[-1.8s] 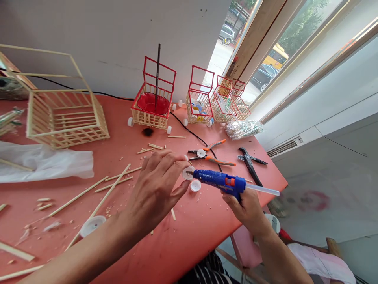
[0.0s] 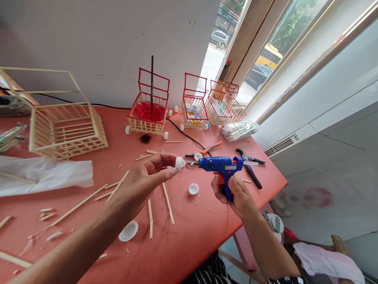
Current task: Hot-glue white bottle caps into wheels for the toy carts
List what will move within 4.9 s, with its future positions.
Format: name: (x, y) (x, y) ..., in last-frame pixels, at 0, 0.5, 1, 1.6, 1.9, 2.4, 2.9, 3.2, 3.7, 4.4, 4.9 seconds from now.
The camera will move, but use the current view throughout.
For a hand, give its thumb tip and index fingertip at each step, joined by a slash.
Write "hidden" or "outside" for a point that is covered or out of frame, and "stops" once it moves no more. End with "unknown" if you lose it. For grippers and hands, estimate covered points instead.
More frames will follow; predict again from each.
blue hot glue gun: (223, 166) (231, 162) (222, 169) (215, 168) (214, 168) (214, 169) (216, 169) stops
white bottle cap: (180, 163) (170, 159) (171, 160) (172, 162) stops
left hand: (181, 167)/(180, 160) (168, 161)/(173, 161) stops
right hand: (230, 174)/(216, 187) (236, 172)/(220, 180) (227, 179)/(213, 190) (218, 180)/(210, 188) (216, 179)/(213, 190) (216, 180)/(217, 193) (216, 180)/(220, 194) (215, 181)/(220, 195) (217, 181)/(222, 195) (219, 181)/(224, 195) (216, 183)/(222, 197)

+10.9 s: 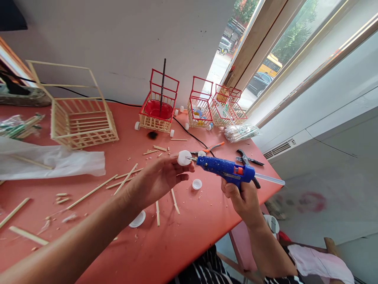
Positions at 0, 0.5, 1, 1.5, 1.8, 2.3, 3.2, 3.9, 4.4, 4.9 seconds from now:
blue hot glue gun: (227, 170) (226, 171) (237, 161) (250, 134) (237, 138) (235, 141) (226, 146) (211, 149) (210, 149) (207, 150)
white bottle cap: (184, 158) (184, 157) (184, 158) (179, 152) (186, 157) (189, 161) (190, 162) (193, 164) stops
left hand: (181, 156)/(188, 160) (180, 155)/(186, 157) (180, 156)/(187, 159) (179, 151)/(183, 154) (186, 164)/(185, 155) (189, 169)/(188, 158) (191, 168)/(190, 163) (186, 168)/(193, 160) (189, 171)/(198, 162) (191, 170)/(197, 163)
right hand: (224, 181)/(229, 194) (223, 183)/(229, 196) (231, 174)/(225, 178) (242, 143)/(234, 146) (231, 146)/(223, 149) (228, 148)/(221, 151) (216, 154)/(211, 156) (197, 168)/(199, 163) (197, 168)/(199, 164) (194, 168)/(197, 165)

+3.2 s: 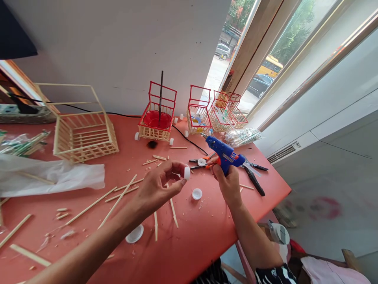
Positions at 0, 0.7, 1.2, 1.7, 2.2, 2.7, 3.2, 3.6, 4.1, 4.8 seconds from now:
blue hot glue gun: (224, 154) (209, 158) (207, 158) (205, 159) (208, 157) (223, 150) (228, 149) (223, 155) (217, 160) (214, 161)
white bottle cap: (187, 173) (190, 175) (192, 176) (191, 177) (185, 171) (181, 170) (180, 168) (177, 164) (173, 160) (172, 162)
left hand: (188, 179)/(187, 173) (184, 179)/(190, 171) (186, 181)/(195, 172) (189, 180)/(194, 173) (187, 175)/(185, 168) (184, 174)/(179, 159) (185, 172)/(179, 163) (178, 165)/(178, 158) (180, 165)/(172, 155) (173, 165)/(175, 157)
right hand: (214, 162)/(210, 165) (195, 178)/(197, 173) (194, 178)/(197, 173) (191, 179)/(196, 174) (195, 175)/(196, 172) (214, 163)/(211, 164) (220, 161)/(215, 162) (219, 167)/(211, 172) (216, 174)/(205, 178) (213, 172)/(205, 178)

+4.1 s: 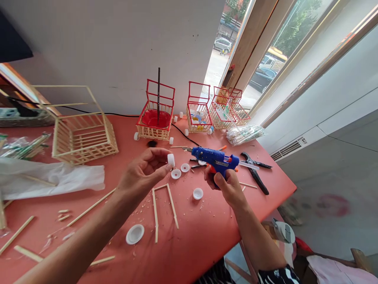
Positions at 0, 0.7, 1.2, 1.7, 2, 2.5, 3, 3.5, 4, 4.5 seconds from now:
blue hot glue gun: (217, 159) (214, 160) (215, 160) (216, 162) (214, 164) (209, 166) (209, 166) (210, 166) (211, 164) (227, 157)
white bottle cap: (171, 160) (171, 162) (168, 159) (167, 158) (167, 159) (169, 161) (170, 162) (169, 163) (164, 158) (161, 155)
left hand: (178, 165)/(170, 155) (172, 165)/(173, 157) (171, 161)/(170, 154) (163, 156)/(171, 153) (163, 157)/(172, 157) (164, 159)/(175, 156) (165, 159)/(174, 159) (166, 160)/(175, 162) (160, 156)/(169, 156) (157, 154)/(163, 153)
right hand: (215, 174)/(206, 178) (213, 171)/(206, 178) (213, 171)/(207, 178) (214, 174)/(206, 180) (213, 177)/(204, 182) (208, 177)/(202, 185) (207, 177)/(202, 185) (209, 176)/(203, 185) (210, 175)/(205, 184) (221, 166)/(212, 174)

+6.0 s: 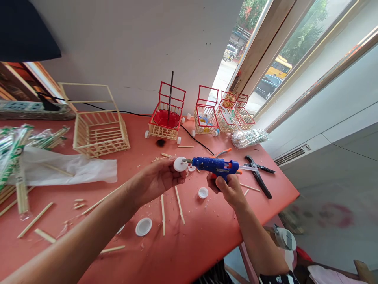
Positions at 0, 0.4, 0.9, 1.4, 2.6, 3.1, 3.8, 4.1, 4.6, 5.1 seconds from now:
blue hot glue gun: (216, 166) (218, 165) (217, 166) (217, 166) (218, 166) (217, 166) (220, 165) (226, 162) (222, 164) (221, 166)
white bottle cap: (181, 164) (179, 158) (180, 159) (181, 158) (181, 156) (181, 155) (179, 155) (175, 152) (179, 154) (176, 155)
left hand: (179, 159)/(184, 163) (174, 154)/(182, 156) (177, 156)/(184, 153) (179, 158)/(183, 150) (178, 157)/(180, 149) (178, 157)/(179, 149) (177, 155)/(179, 148) (172, 148)/(178, 150) (181, 157)/(180, 150) (177, 162)/(183, 150)
right hand: (216, 177)/(209, 184) (217, 175)/(210, 182) (217, 175)/(210, 182) (217, 176)/(210, 182) (216, 176)/(209, 180) (215, 177)/(209, 181) (218, 174)/(211, 180) (223, 171)/(215, 177) (220, 174)/(212, 180) (217, 175)/(210, 181)

